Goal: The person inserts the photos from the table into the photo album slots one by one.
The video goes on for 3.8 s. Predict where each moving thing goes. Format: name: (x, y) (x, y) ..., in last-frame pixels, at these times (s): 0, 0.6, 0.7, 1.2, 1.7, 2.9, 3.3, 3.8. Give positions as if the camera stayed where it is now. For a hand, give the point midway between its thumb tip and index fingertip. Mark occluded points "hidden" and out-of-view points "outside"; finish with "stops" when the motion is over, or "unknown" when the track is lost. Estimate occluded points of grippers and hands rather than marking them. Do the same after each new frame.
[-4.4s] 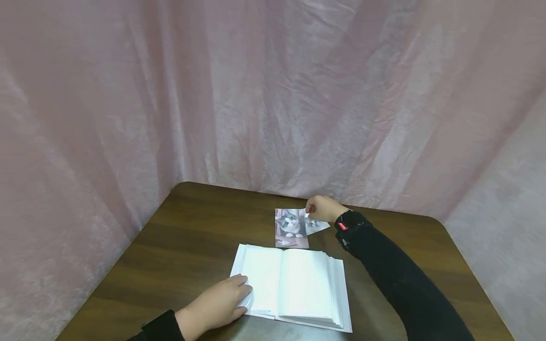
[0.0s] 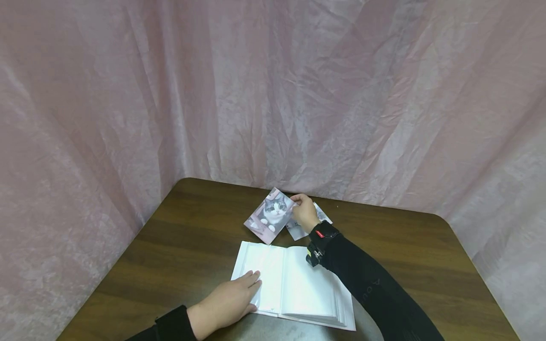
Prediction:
pink cat portrait photo: (270, 215) (274, 223) (275, 224) (274, 224) (269, 233) (265, 255) stops
right hand: (291, 205) (291, 211) (291, 210) (286, 206) (280, 214) (274, 235) (275, 237) (271, 232)

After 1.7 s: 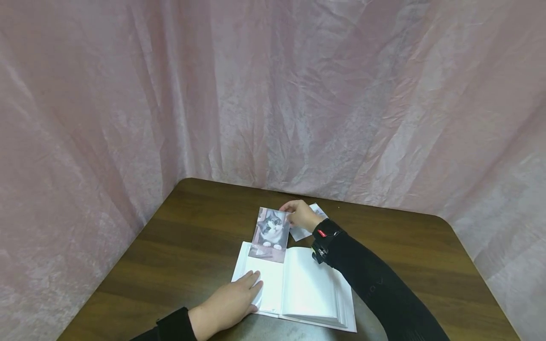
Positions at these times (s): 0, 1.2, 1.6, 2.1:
pink cat portrait photo: (270, 234) (266, 256) stops
right hand: (281, 215) (275, 236) (276, 238) (272, 233)

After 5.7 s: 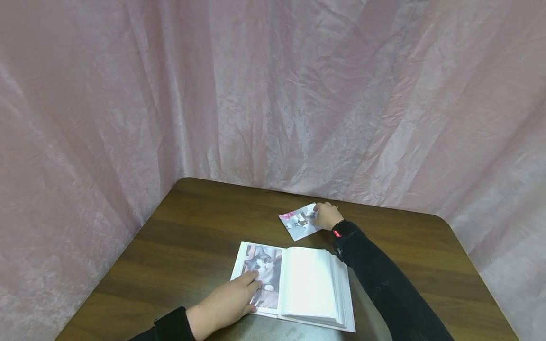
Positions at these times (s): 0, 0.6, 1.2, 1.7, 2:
left hand: (256, 295) (257, 295) (256, 294) (262, 289) (272, 291)
right hand: (311, 216) (311, 217) (318, 213) (324, 206) (326, 207)

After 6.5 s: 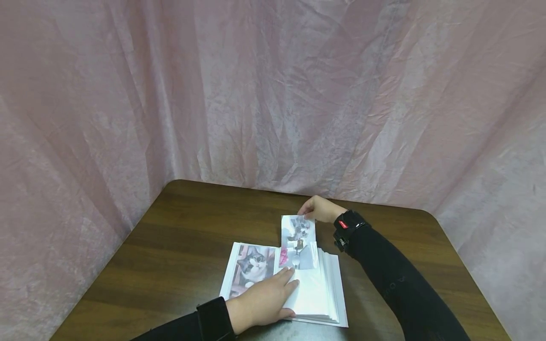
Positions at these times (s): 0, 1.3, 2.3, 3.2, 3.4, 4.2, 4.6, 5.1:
pale kitten photo: (299, 242) (297, 264) (298, 268) (297, 276) stops
right hand: (299, 217) (298, 238) (290, 238) (289, 244) (288, 246) (292, 244) (298, 239) (315, 246)

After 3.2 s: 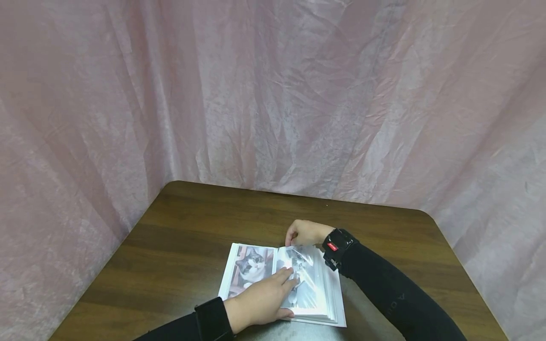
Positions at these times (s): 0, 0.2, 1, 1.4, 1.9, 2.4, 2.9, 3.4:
right hand: (288, 245) (287, 246) (291, 244) (297, 239) (314, 246) (316, 259) (316, 264) (316, 264)

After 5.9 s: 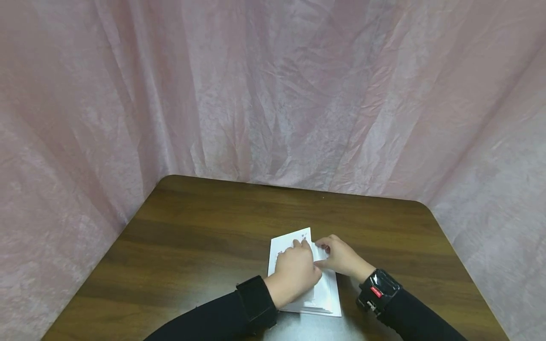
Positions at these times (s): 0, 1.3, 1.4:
left hand: (305, 253) (311, 271) (311, 272)

